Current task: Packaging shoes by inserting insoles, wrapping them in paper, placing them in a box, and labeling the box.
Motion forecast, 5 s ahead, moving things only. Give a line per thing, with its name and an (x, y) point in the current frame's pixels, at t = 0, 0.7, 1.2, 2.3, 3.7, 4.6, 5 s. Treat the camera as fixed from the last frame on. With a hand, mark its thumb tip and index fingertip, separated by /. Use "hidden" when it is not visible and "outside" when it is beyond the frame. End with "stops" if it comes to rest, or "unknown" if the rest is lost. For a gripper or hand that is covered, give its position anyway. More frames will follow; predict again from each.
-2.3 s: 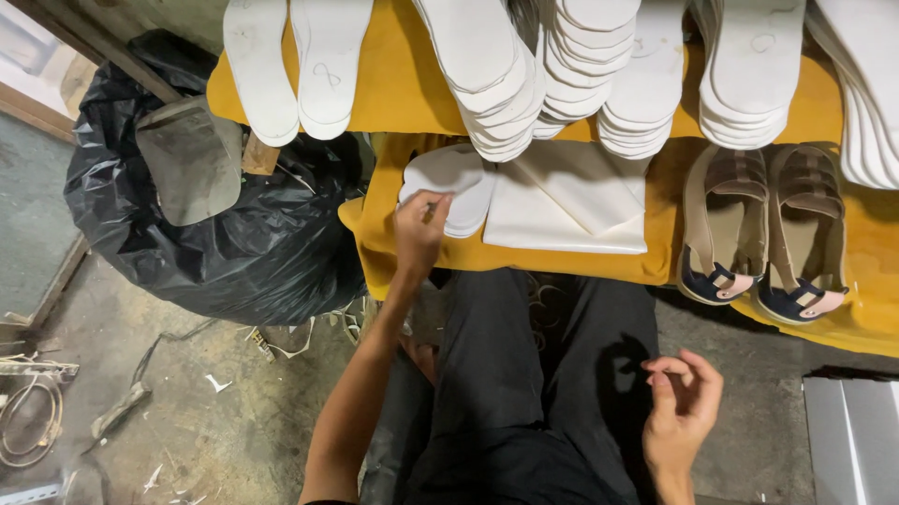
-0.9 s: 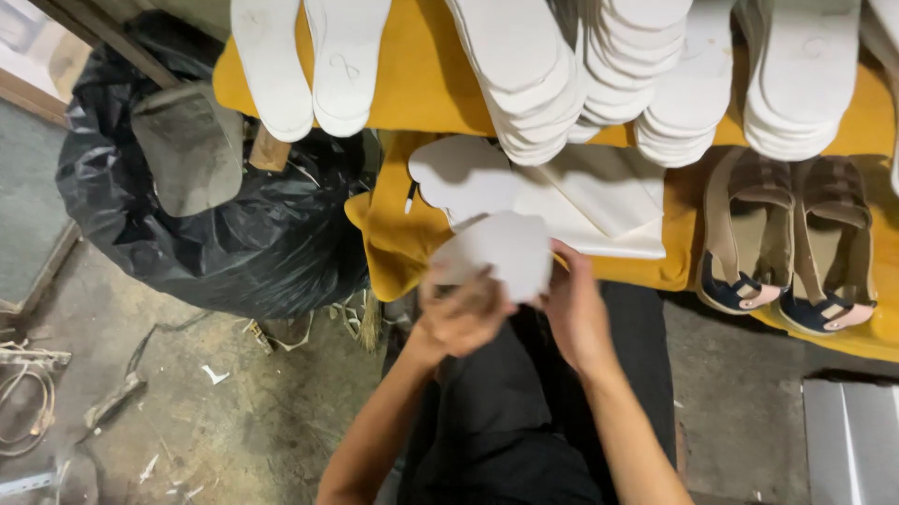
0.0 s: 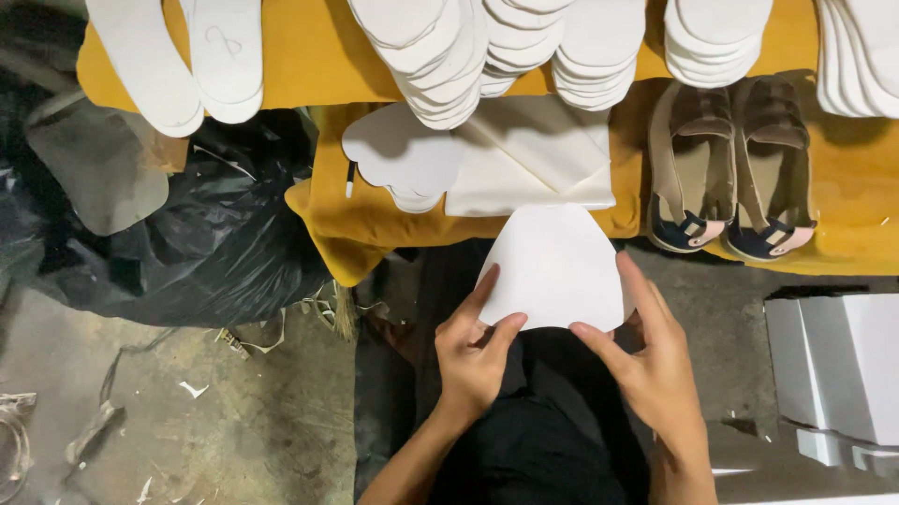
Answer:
white cardboard toe insert: (553, 269) (592, 257) (840, 171) (787, 164) hidden hidden hidden
left hand: (519, 317)/(491, 273) (571, 301)/(537, 266) (792, 183)/(759, 217) (734, 200)/(723, 207) (764, 180)/(759, 179) (734, 162)/(731, 165) (737, 167)/(730, 179)
right hand: (580, 330)/(621, 257) (626, 306)/(642, 272) (880, 201)/(833, 252) (805, 189)/(809, 192) (803, 177)/(806, 166) (790, 188)/(801, 181) (778, 186)/(798, 174)

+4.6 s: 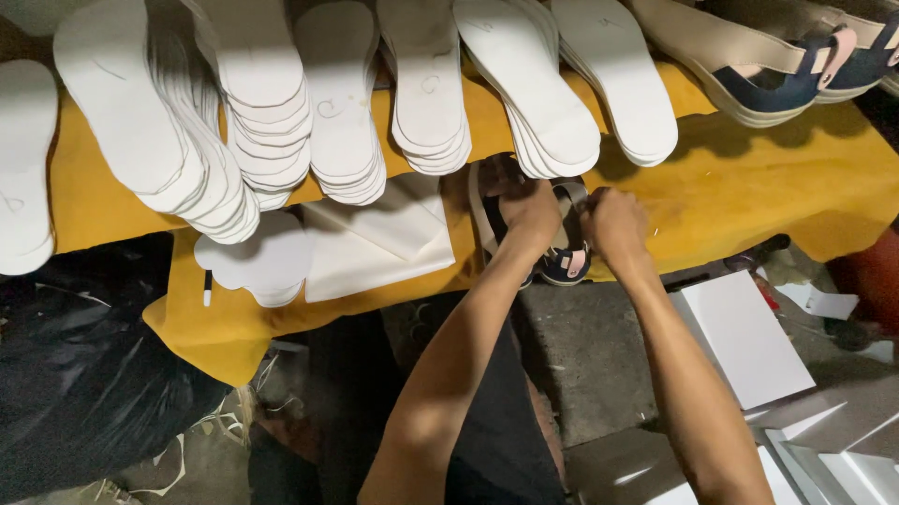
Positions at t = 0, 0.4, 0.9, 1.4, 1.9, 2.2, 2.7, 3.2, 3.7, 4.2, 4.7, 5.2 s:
white cardboard toe insert: (257, 255) (257, 255) (257, 255) (257, 255) (257, 255) (257, 255) (257, 255) (257, 255) (257, 255) (249, 262) (371, 316) (402, 349)
left hand: (542, 207)/(542, 209) (549, 210)/(549, 219) (549, 225)/(538, 224) (539, 216)/(537, 223) (543, 223)/(535, 222) (539, 211)/(530, 209) (537, 208)/(536, 210) (552, 204)/(550, 191) (489, 227)/(482, 206) (278, 296)/(282, 292) (375, 381)/(383, 364) (373, 400)/(348, 361)
right hand: (587, 219)/(594, 212) (579, 220)/(590, 207) (586, 216)/(591, 214) (578, 205)/(582, 208) (583, 199)/(589, 198) (579, 203)/(587, 199) (582, 199)/(587, 189) (586, 198)/(590, 184) (605, 256)/(617, 241) (421, 404)/(414, 402) (427, 363)/(423, 339) (426, 389)/(448, 315)

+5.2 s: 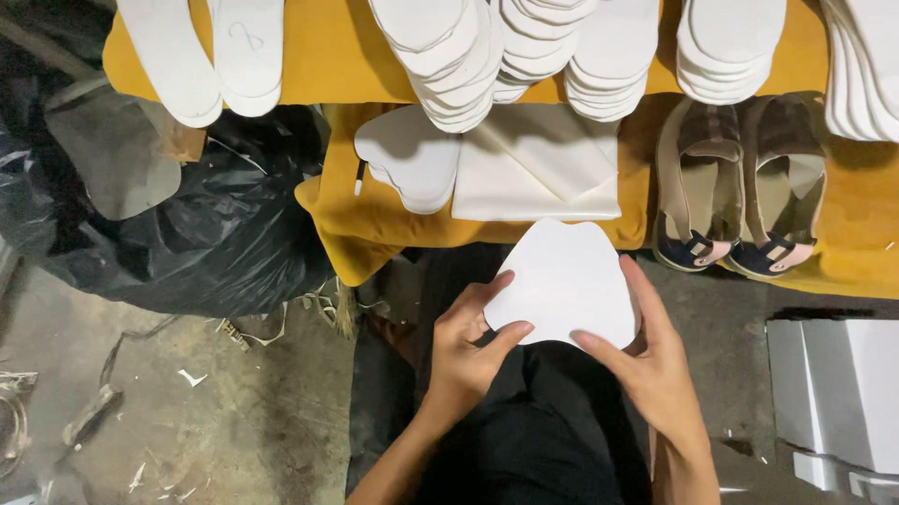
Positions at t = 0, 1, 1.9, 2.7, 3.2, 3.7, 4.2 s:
white cardboard toe insert: (562, 285) (564, 285) (559, 268) (574, 296) (583, 320) (579, 297) (588, 291)
left hand: (528, 327)/(511, 280) (546, 319)/(522, 291) (539, 308)/(494, 268) (561, 333)/(521, 274) (558, 328)/(516, 292) (555, 329)/(528, 280) (567, 333)/(548, 285)
right hand: (586, 333)/(624, 264) (587, 322)/(622, 267) (586, 307)/(627, 259) (599, 329)/(612, 311) (593, 345)/(630, 321) (583, 349)/(626, 283) (624, 349)/(662, 270)

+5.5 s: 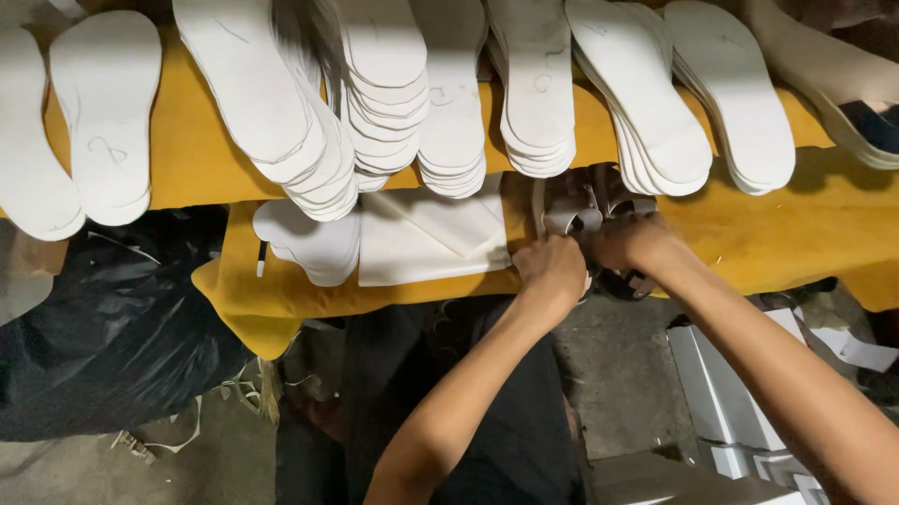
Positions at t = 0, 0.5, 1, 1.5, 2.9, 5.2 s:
white cardboard shoe box: (737, 376) (737, 376) (737, 376) (737, 376) (737, 376) (779, 384)
left hand: (568, 254)/(562, 269) (556, 241)/(537, 211) (557, 227)/(546, 219) (546, 215)/(541, 213) (554, 222)/(547, 219) unknown
right hand: (590, 248)/(604, 248) (593, 233)/(604, 234) (593, 234)/(613, 233) (602, 222)/(613, 222) (602, 207)/(603, 217) (770, 396)/(730, 397)

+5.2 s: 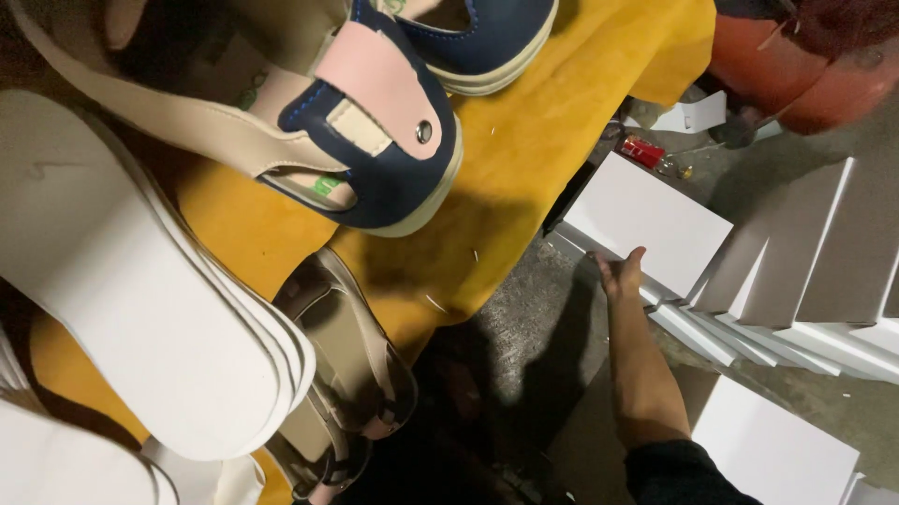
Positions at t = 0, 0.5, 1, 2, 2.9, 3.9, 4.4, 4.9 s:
white cardboard shoe box: (646, 227) (639, 232) (646, 314) outside outside outside outside outside
right hand: (647, 244)/(624, 259) (627, 255)/(614, 271) (617, 330)/(631, 325) outside outside outside outside outside

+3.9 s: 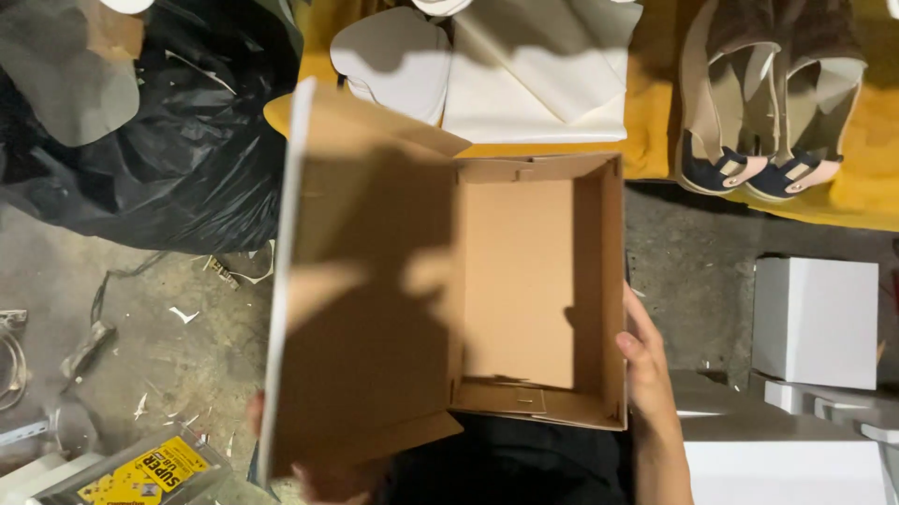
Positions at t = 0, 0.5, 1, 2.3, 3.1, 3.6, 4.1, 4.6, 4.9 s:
white cardboard shoe box: (485, 288) (477, 293) (468, 277) (449, 285) (446, 272) stops
white wrapping paper sheet: (551, 59) (551, 59) (551, 59) (554, 45) (653, 276) (574, 302) (578, 293) (556, 271) (552, 263)
left hand: (345, 406)/(345, 366) (321, 393)/(289, 379) (635, 466)/(659, 450) (595, 480)/(614, 460) (538, 336)/(533, 284) (487, 316)/(463, 263) (473, 298)/(415, 228) (465, 290)/(432, 225) (626, 368)/(638, 346)
right hand: (617, 333)/(612, 278) (638, 334)/(633, 292) (562, 95)/(558, 84) (588, 27)/(597, 38) (765, 295)/(777, 232) (738, 310)/(748, 279) (717, 307)/(702, 301) (714, 338)/(744, 322) (661, 244)/(655, 221)

